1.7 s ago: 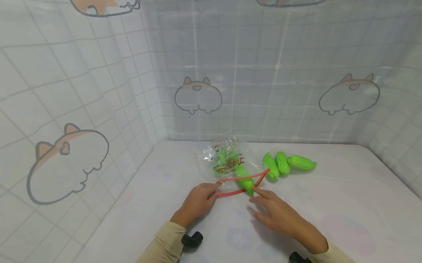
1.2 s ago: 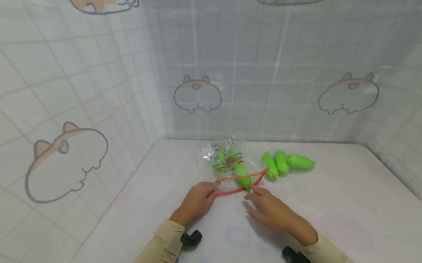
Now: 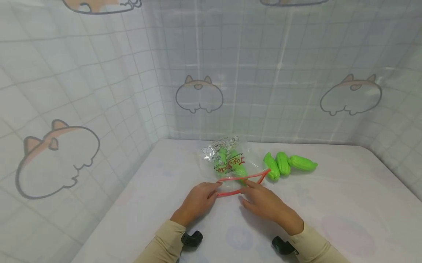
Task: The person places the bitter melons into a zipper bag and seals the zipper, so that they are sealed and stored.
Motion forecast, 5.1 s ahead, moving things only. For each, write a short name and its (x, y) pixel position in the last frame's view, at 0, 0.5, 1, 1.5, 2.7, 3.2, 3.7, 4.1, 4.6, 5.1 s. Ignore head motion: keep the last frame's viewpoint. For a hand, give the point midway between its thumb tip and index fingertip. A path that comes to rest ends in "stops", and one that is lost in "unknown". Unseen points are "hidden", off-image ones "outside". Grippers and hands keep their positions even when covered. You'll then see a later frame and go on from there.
right hand: (233, 199) (232, 199) (234, 198) (233, 196) (269, 178) (271, 175) (266, 173) stops

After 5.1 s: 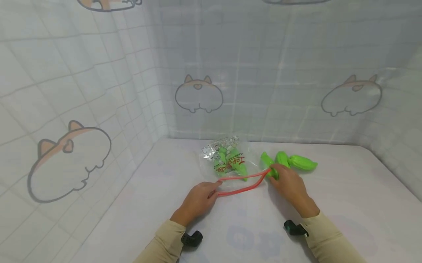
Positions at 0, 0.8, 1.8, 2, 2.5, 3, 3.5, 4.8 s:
green bitter melon: (270, 165) (272, 165) (279, 167) (279, 167) (279, 168) (282, 170) (281, 172) (268, 190)
right hand: (264, 174) (269, 173) (275, 172) (277, 172) (278, 171) (282, 173) (282, 176) (270, 191)

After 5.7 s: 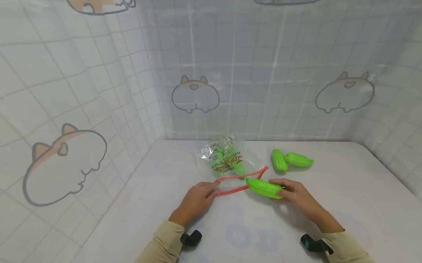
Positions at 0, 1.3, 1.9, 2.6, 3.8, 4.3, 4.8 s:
green bitter melon: (265, 188) (259, 187) (258, 185) (256, 183) (252, 178) stops
right hand: (266, 189) (255, 191) (256, 188) (253, 189) (249, 186) (252, 187) (250, 196)

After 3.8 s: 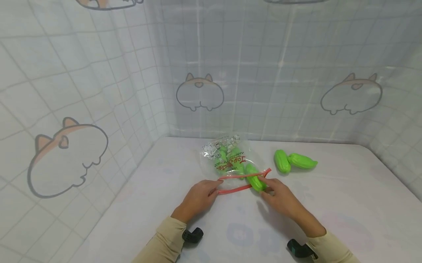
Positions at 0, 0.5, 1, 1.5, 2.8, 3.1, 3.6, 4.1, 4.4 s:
green bitter melon: (255, 178) (254, 178) (254, 177) (253, 176) (251, 172) (251, 170) (249, 167) stops
right hand: (252, 186) (255, 187) (253, 196) (248, 199) (246, 200) (244, 199) (241, 197) (247, 192) (258, 189)

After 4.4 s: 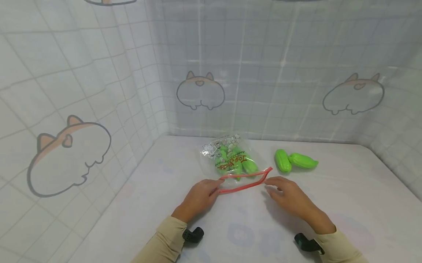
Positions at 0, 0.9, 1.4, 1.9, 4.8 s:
right hand: (259, 189) (280, 182) (291, 178) (299, 176) (301, 165)

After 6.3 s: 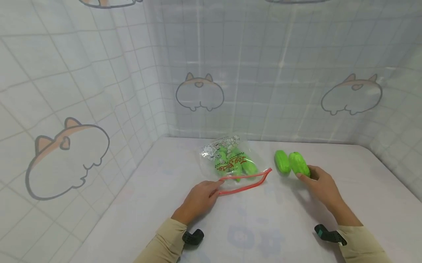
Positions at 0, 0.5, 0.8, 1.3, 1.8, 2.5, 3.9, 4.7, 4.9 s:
green bitter melon: (299, 165) (294, 170) (290, 174) (285, 179) (280, 181) (274, 186) (262, 191) (247, 188) (245, 187)
right hand: (296, 172) (290, 175) (286, 177) (281, 181) (277, 183) (270, 188) (259, 192) (245, 190) (242, 190)

